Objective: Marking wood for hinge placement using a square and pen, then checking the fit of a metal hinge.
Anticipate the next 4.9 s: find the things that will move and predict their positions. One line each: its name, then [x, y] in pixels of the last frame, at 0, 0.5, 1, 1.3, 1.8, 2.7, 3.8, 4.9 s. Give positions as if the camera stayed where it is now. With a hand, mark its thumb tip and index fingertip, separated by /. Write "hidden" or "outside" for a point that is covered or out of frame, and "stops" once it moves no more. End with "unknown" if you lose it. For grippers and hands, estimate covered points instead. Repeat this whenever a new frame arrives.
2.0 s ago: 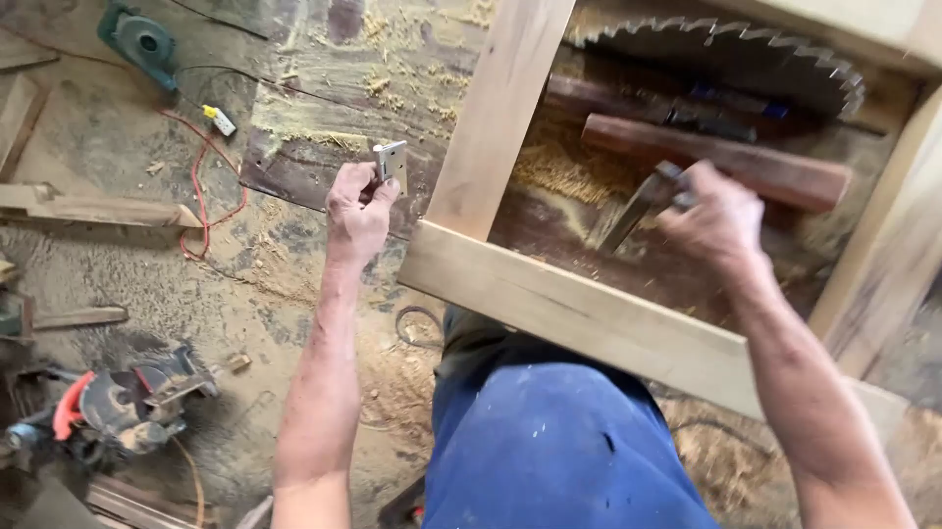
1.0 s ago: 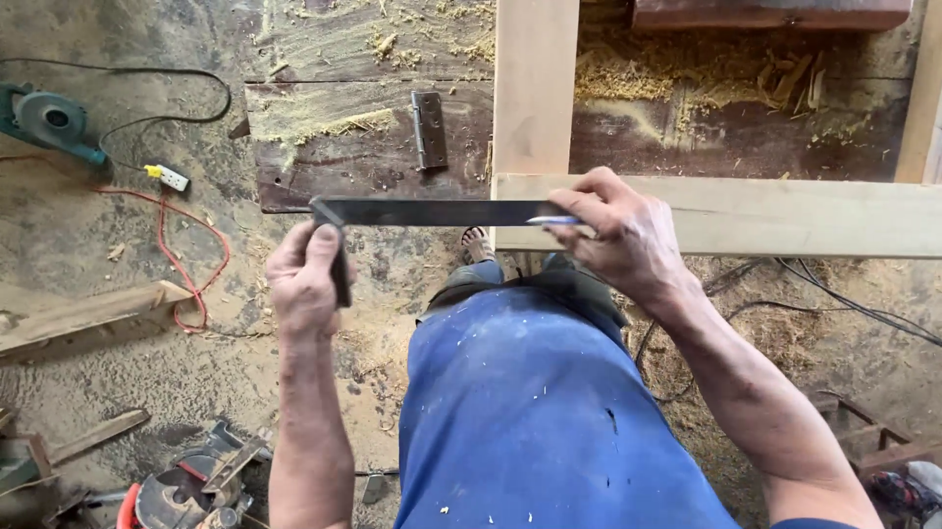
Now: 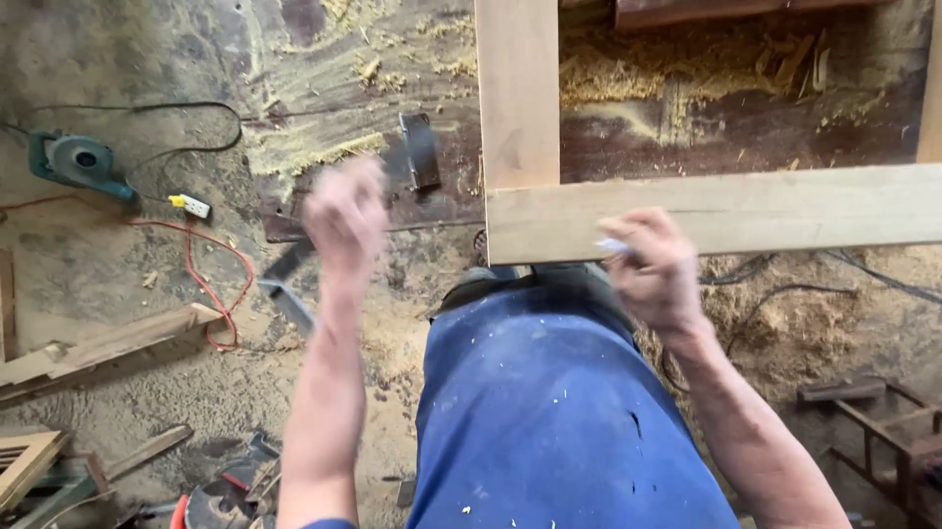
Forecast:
steel try square: [294, 262] [352, 165] [393, 254] [398, 259] [406, 258] stops
blue and white pen: [614, 245] [569, 195] [608, 229] [560, 270] [588, 266] [634, 287] [605, 299] [630, 256]
left hand: [368, 176]/[377, 198] [411, 115]/[417, 106] [468, 248]/[475, 243] [469, 249]/[480, 245] [477, 249]/[482, 246] stops
right hand: [612, 242]/[599, 230] [545, 174]/[519, 179] [607, 211]/[569, 209] [535, 274]/[520, 265] [565, 273]/[549, 245] [599, 267]/[598, 255] [574, 280]/[574, 268] [606, 258]/[646, 202]

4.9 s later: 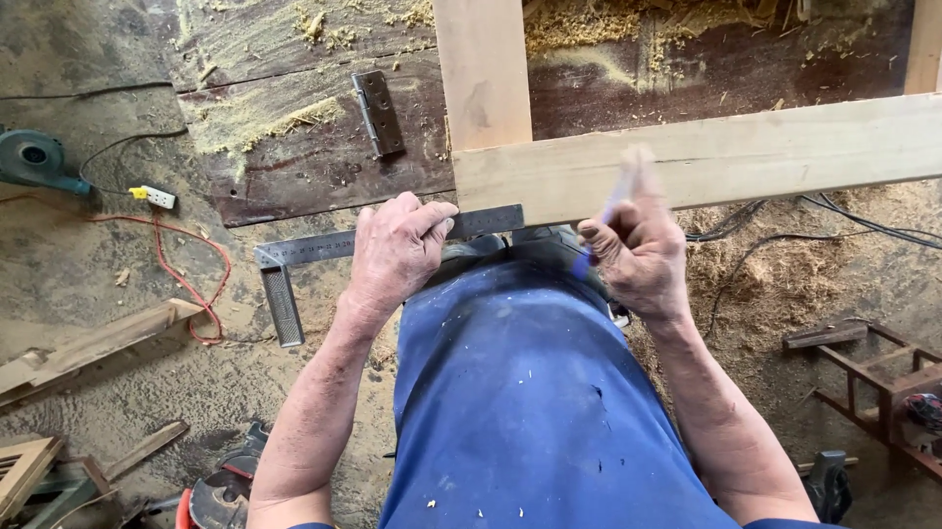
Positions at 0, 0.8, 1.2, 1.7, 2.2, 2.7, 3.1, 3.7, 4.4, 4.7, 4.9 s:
steel try square: [377, 240] [376, 239] [379, 239] [378, 238] [380, 238] [382, 264] [561, 269] [911, 171] outside [925, 164] [920, 165]
blue and white pen: [608, 216] [605, 240] [578, 247] [569, 249] [565, 249] [645, 288] [741, 285] outside outside outside outside
left hand: [448, 220]/[450, 221] [447, 217]/[450, 221] [447, 216]/[450, 223] [446, 217]/[450, 223] [446, 217]/[453, 222] [453, 252]/[464, 251] [617, 300]/[619, 261] [877, 180]/[928, 164] [917, 172]/outside [896, 179]/outside [897, 178]/[937, 156]
right hand: [582, 220]/[622, 155] [559, 232]/[565, 219] [541, 233]/[539, 218] [539, 232]/[531, 223] [534, 232]/[528, 224] [611, 269]/[593, 260] [700, 265]/[700, 269] outside outside outside outside

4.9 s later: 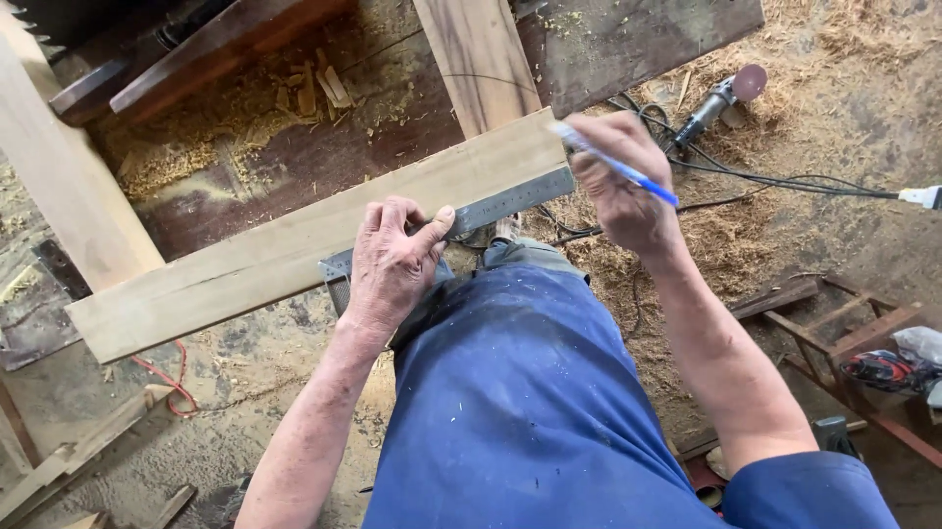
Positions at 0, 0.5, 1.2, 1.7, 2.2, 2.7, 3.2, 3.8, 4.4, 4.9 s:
steel try square: [447, 223] [446, 223] [444, 223] [442, 227] [438, 232] [479, 197] [511, 225] [511, 227] [506, 219] [505, 220]
blue and white pen: [615, 163] [559, 164] [556, 165] [567, 152] [571, 273] [536, 306] [607, 303] [578, 273] [553, 255] [539, 230]
left hand: [439, 237]/[448, 215] [439, 232]/[450, 217] [438, 235]/[449, 217] [439, 236]/[448, 219] [364, 227]/[387, 211] [442, 142]/[445, 105] [462, 144]/[462, 107] [459, 145]/[457, 112] stops
right hand: [580, 150]/[568, 121] [528, 181]/[516, 182] [525, 181]/[519, 180] [528, 160]/[510, 165] [525, 268]/[538, 263] [502, 296]/[508, 289] [585, 265]/[588, 243] [556, 245]/[554, 228] [535, 228]/[531, 211] [518, 206]/[508, 192]

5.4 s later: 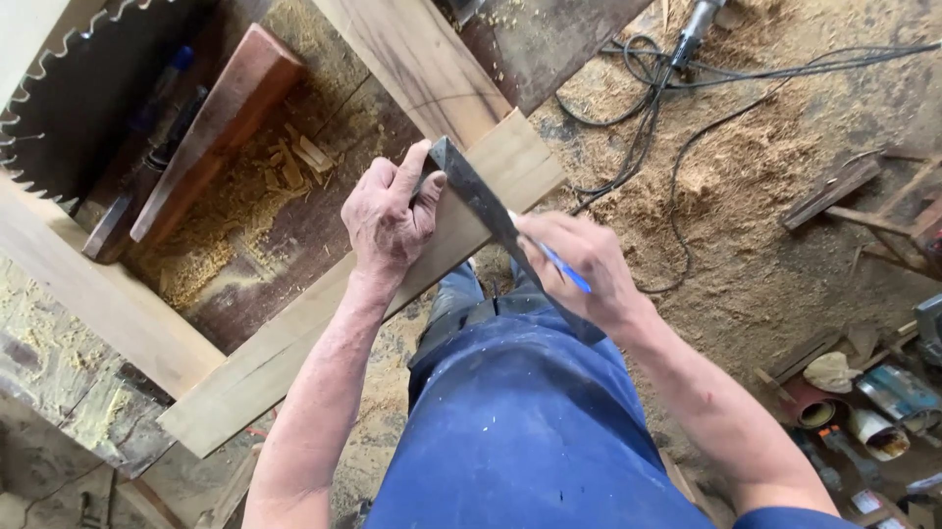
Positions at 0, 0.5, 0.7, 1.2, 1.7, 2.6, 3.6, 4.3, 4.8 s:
steel try square: [508, 232] [510, 261] [362, 314] [203, 471] [178, 495] [182, 500] [182, 498] [193, 491] [21, 370]
blue and white pen: [551, 254] [649, 300] [623, 350] [390, 457] [324, 469] [245, 475] [229, 475] [217, 469] [364, 461]
left hand: [440, 175]/[426, 146] [439, 182]/[425, 155] [277, 236]/[272, 218] [166, 399]/[157, 374] [165, 414]/[150, 400] [157, 421]/[143, 409] [157, 419]/[140, 410] [166, 413]/[146, 406] [78, 418]/[80, 411]
right hand: [525, 239]/[511, 233] [618, 277]/[608, 264] [592, 325]/[587, 305] [365, 443]/[360, 422] [301, 462]/[294, 447] [229, 468]/[216, 461] [211, 467]/[203, 461] [197, 466]/[193, 459] [349, 453]/[343, 437]

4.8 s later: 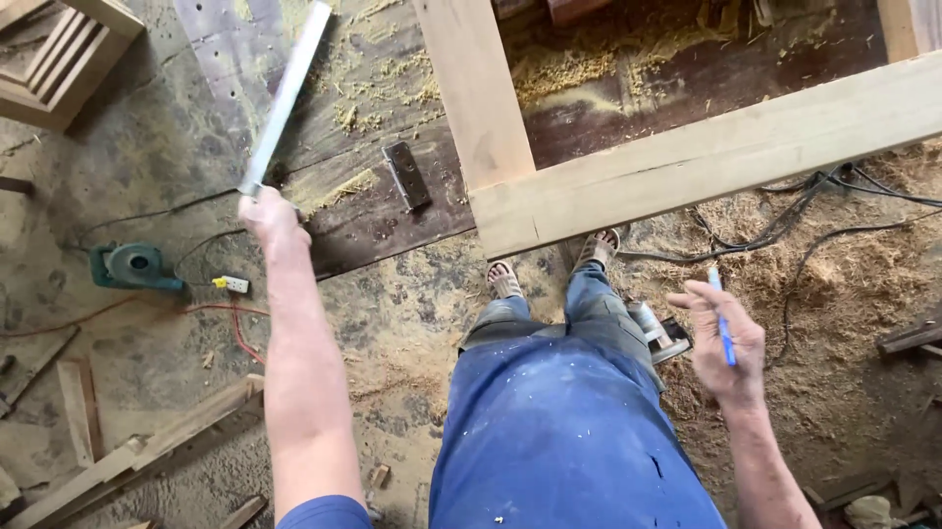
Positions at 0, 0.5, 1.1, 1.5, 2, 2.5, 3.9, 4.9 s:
metal door hinge: [406, 176] [418, 156] [579, 224] stops
blue and white pen: [721, 314] [644, 304] [614, 234] [628, 234] [645, 231] [643, 234] [654, 235] [654, 236]
left hand: [264, 195]/[268, 189] [423, 179]/[392, 171] [554, 230]/[554, 219] [568, 250]/[558, 216] [548, 252]/[548, 213] [553, 246]/[557, 239] [548, 249]/[551, 227] [556, 243]/[560, 232]
right hand: [697, 303]/[685, 286] [620, 290]/[608, 278] [594, 232]/[592, 213] [602, 223]/[604, 226] [613, 226]/[613, 223] [611, 227]/[612, 226] [626, 231]/[621, 210] [631, 232]/[620, 215]

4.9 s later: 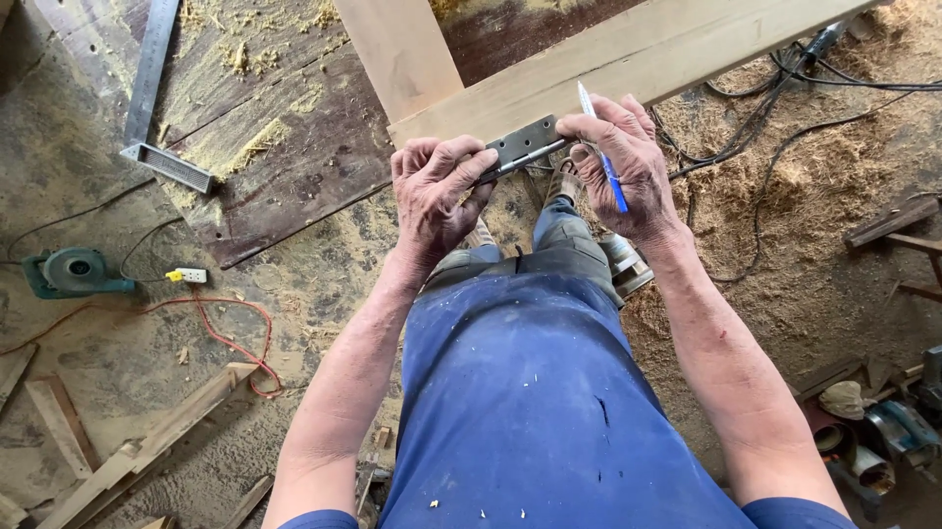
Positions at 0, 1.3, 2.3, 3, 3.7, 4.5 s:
metal door hinge: [521, 148] [528, 145] [530, 145] [530, 143] [533, 143] [749, 74]
blue and white pen: [602, 147] [609, 148] [598, 138] [596, 115] [591, 119] [811, 147]
left hand: [494, 172]/[496, 157] [491, 170]/[498, 160] [498, 166]/[508, 155] [495, 168]/[507, 155] [501, 168]/[514, 155] [687, 97]/[718, 81]
right hand: [577, 146]/[562, 128] [575, 135]/[570, 142] [562, 132]/[563, 146] [562, 115]/[568, 135] [564, 117]/[574, 144] [783, 111]/[766, 104]

